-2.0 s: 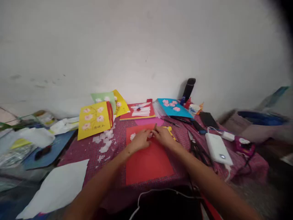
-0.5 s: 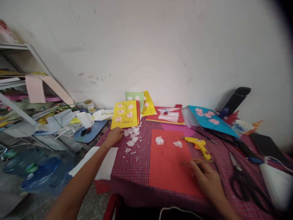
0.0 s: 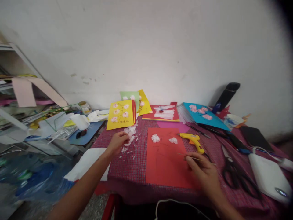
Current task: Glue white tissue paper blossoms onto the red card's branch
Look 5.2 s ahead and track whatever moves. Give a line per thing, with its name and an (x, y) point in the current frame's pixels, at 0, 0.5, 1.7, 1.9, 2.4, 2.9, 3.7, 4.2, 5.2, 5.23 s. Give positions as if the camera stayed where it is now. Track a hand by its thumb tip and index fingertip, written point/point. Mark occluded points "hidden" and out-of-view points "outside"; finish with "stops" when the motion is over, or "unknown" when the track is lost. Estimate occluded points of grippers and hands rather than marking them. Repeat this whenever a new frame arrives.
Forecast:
wooden pencil: (191, 157) (179, 167) (189, 165) (188, 163) (181, 135) (178, 134) (178, 134) (180, 135) stops
small white tissue paper piece: (127, 136) (160, 155) (169, 165) (169, 166) (174, 140) hidden hidden (173, 139) stops
left hand: (129, 136)/(128, 139) (160, 157)/(157, 158) (170, 167)/(170, 163) (169, 167)/(170, 166) (172, 146)/(175, 146) (170, 142)/(175, 141) (170, 142)/(176, 141) stops
right hand: (186, 158)/(184, 156) (175, 166)/(170, 165) (183, 162)/(182, 163) (183, 164)/(180, 162) (177, 138)/(177, 143) (176, 137)/(175, 139) (176, 136)/(176, 138) (178, 137)/(176, 139) stops

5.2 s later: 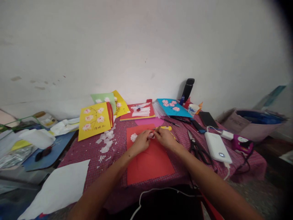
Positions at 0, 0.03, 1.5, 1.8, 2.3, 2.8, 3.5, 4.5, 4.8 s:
wooden pencil: (157, 130) (157, 130) (163, 137) (164, 137) (162, 140) (164, 140) (166, 151) (154, 161) (153, 160)
small white tissue paper piece: hidden hidden hidden hidden hidden hidden (99, 141) (133, 154) (135, 155)
left hand: (148, 140)/(154, 134) (148, 140)/(154, 134) (148, 136)/(150, 134) (148, 136)/(150, 134) (147, 136)/(150, 134) (147, 138)/(150, 136) (98, 143)/(100, 142) (132, 153)/(130, 155) (134, 156)/(133, 156)
right hand: (155, 133)/(154, 136) (155, 133)/(154, 136) (158, 137)/(156, 137) (159, 137)/(157, 137) (157, 140)/(154, 140) (158, 140)/(157, 140) (162, 152)/(162, 151) (147, 162)/(143, 160) (148, 162)/(145, 161)

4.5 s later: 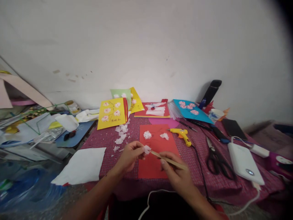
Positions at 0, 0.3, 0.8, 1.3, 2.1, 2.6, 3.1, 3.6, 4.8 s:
wooden pencil: (168, 160) (167, 160) (172, 153) (173, 153) (171, 132) (171, 130) (169, 131) (169, 131) (180, 150)
small white tissue paper piece: (147, 149) (149, 150) (152, 154) (154, 154) (164, 136) stops
left hand: (146, 149)/(143, 150) (148, 151)/(146, 151) (151, 156)/(151, 153) (152, 155)/(153, 155) (160, 143)/(161, 142) (161, 139)/(163, 138) (160, 139)/(162, 138) stops
right hand: (162, 160)/(157, 157) (162, 160)/(158, 158) (167, 151)/(166, 153) (169, 151)/(168, 152) (167, 136)/(168, 138) (168, 133)/(168, 136) (168, 133)/(167, 135) (167, 133)/(166, 134) (175, 147)/(172, 149)

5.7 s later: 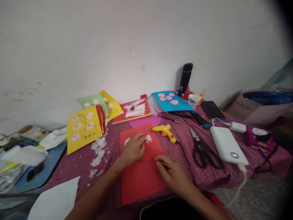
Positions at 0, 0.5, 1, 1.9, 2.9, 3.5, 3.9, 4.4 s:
wooden pencil: (166, 164) (166, 164) (165, 164) (164, 140) (159, 141) (158, 139) stops
right hand: (159, 163)/(154, 164) (159, 162)/(154, 163) (159, 162)/(154, 163) (156, 138)/(155, 140) (153, 139)/(150, 140) stops

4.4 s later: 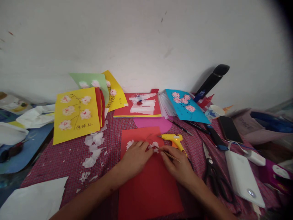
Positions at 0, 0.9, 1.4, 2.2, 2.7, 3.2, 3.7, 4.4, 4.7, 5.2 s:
wooden pencil: (168, 155) (168, 187) (163, 189) stops
yellow hot glue gun: (174, 139) (174, 139) (174, 139) (174, 139) (174, 139) (180, 145) (190, 155) (174, 154) (174, 155) (167, 153)
left hand: (148, 155)/(153, 149) (146, 155)/(155, 151) (140, 159)/(149, 154) (91, 197)/(101, 185) (84, 163)/(89, 161) (130, 176)/(135, 172) (139, 188)/(143, 179) (143, 156)/(153, 148) stops
right hand: (162, 152)/(159, 152) (171, 184)/(158, 178) (177, 168)/(170, 164) (179, 150)/(180, 145) (177, 149)/(181, 144) unknown

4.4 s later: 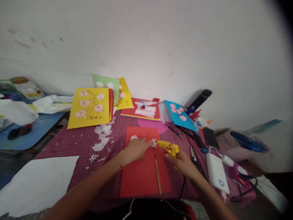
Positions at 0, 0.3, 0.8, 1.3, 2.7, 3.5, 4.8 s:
yellow hot glue gun: (168, 147) (169, 148) (164, 147) (163, 146) (163, 147) (162, 147) hidden
left hand: (144, 147)/(152, 142) (146, 147)/(153, 142) (145, 148)/(152, 142) (145, 148)/(152, 142) (145, 147)/(152, 142) (145, 147)/(152, 142) (142, 161)/(147, 160)
right hand: (165, 155)/(163, 152) (166, 155)/(162, 151) (161, 152)/(160, 155) (160, 152)/(162, 157) (161, 152)/(162, 157) (160, 152)/(164, 160) unknown

